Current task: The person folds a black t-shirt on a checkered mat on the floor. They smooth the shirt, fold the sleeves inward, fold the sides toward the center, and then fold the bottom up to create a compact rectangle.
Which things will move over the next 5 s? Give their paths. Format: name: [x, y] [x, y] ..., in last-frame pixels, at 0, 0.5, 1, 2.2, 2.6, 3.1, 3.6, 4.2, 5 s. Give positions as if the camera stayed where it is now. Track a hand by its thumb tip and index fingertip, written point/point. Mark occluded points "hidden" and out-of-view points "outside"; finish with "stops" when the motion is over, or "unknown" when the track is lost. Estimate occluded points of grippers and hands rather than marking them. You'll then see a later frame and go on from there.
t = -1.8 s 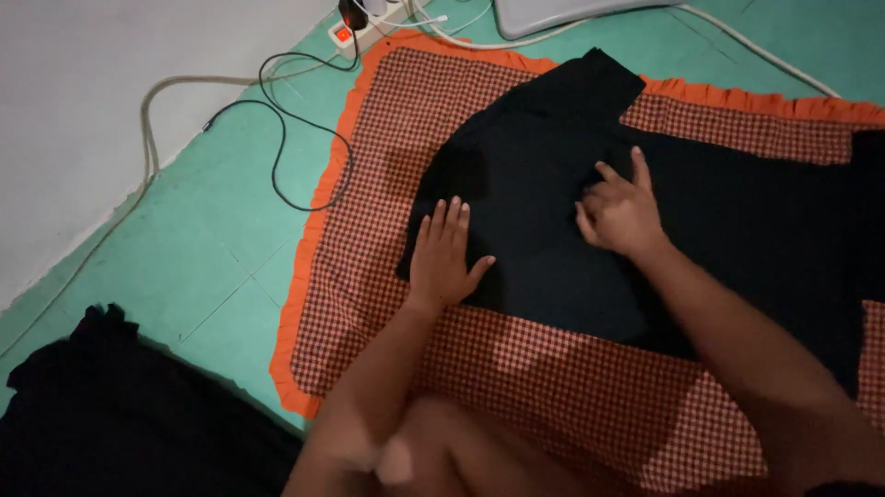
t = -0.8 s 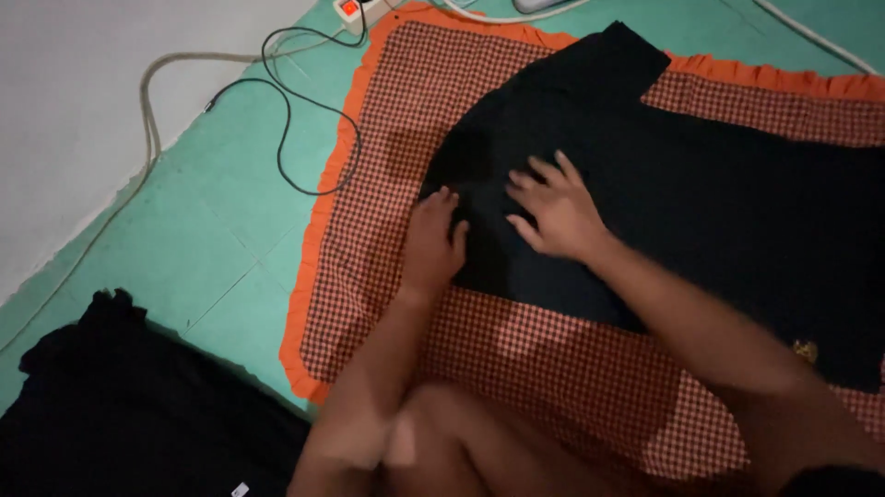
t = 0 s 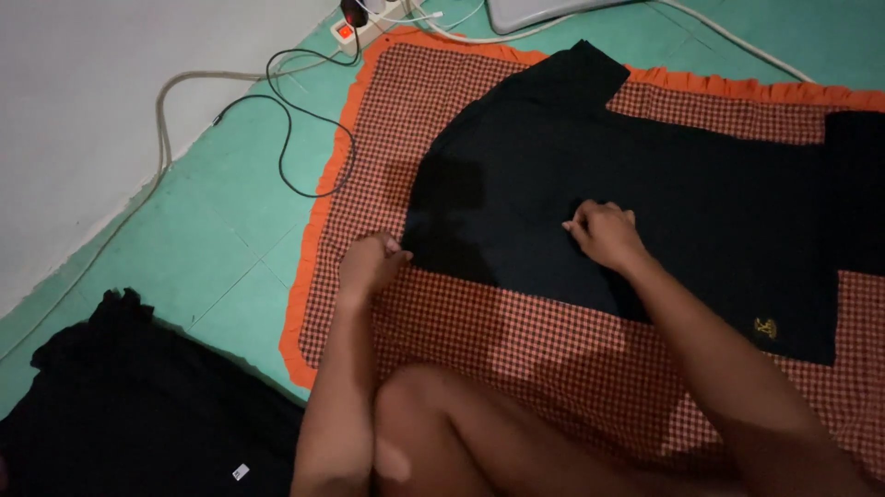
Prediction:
black t-shirt with yellow logo: [622, 217] [624, 214] [623, 217] [639, 213] [633, 213] [651, 217] [635, 224] [625, 216] [618, 216]
left hand: [408, 256]/[398, 255] [426, 245]/[419, 223] [590, 236]/[585, 216] [597, 234]/[590, 225] [617, 243]/[615, 234] [698, 310]/[702, 264] [641, 293]/[648, 255] [529, 280]/[548, 242] [487, 235]/[480, 199]
right hand: [569, 226]/[576, 227] [598, 239]/[612, 227] [695, 254]/[709, 247] [817, 291]/[810, 274] [819, 298]/[809, 269] [706, 314]/[713, 272] [740, 308]/[769, 267] [714, 315]/[748, 269] [611, 250]/[615, 225]

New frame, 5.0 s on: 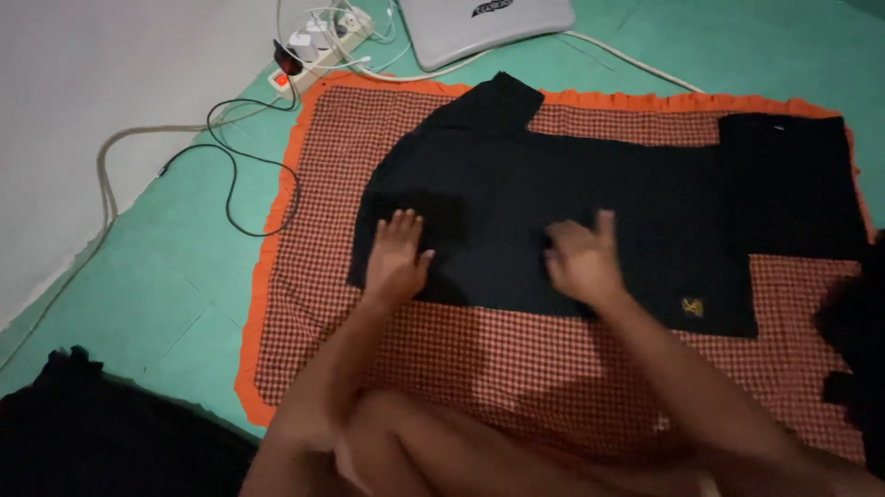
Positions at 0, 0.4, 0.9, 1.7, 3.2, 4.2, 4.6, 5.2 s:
left hand: [432, 251]/[421, 218] [439, 261]/[406, 209] [432, 258]/[390, 208] [418, 243]/[387, 207] [383, 279]/[387, 274] [422, 261]/[390, 211] [416, 258]/[380, 210] [402, 265]/[378, 208]
right hand: [548, 254]/[549, 229] [496, 192]/[495, 159] [426, 180]/[421, 146] [457, 169]/[459, 152] [473, 282]/[465, 277] [438, 289]/[468, 221] [438, 291]/[470, 217] [472, 267]/[495, 209]

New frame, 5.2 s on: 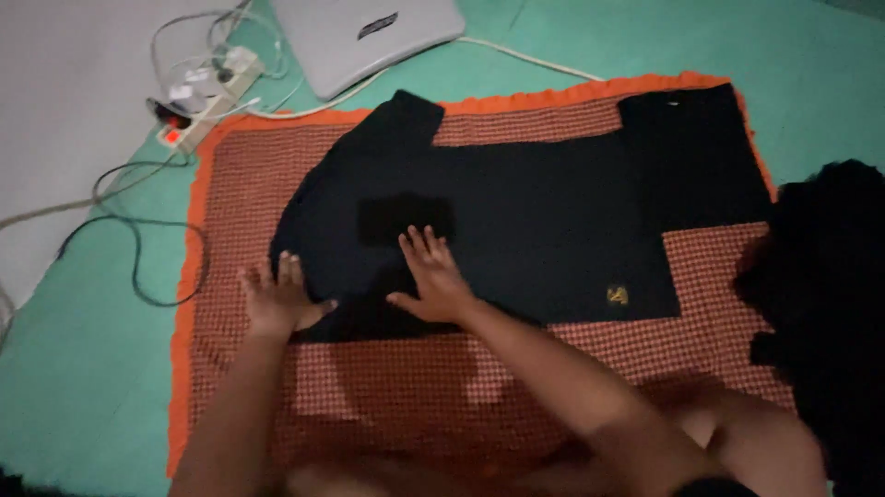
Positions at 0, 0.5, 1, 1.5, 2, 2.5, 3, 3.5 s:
black t-shirt with yellow logo: [470, 235] [481, 234] [477, 236] [490, 237] [479, 263] [474, 261] [473, 261] [486, 264]
left hand: [331, 307]/[294, 254] [494, 194]/[479, 151] [424, 155]/[429, 137] [386, 162]/[391, 148] [361, 276]/[358, 267] [367, 294]/[363, 296] [357, 304]/[362, 312] [323, 281]/[332, 279]
right hand: [389, 302]/[403, 238] [546, 176]/[539, 147] [627, 142]/[629, 126] [659, 142]/[660, 133] [666, 245]/[665, 238] [659, 254]/[658, 247] [665, 246]/[661, 243] [539, 285]/[534, 259]

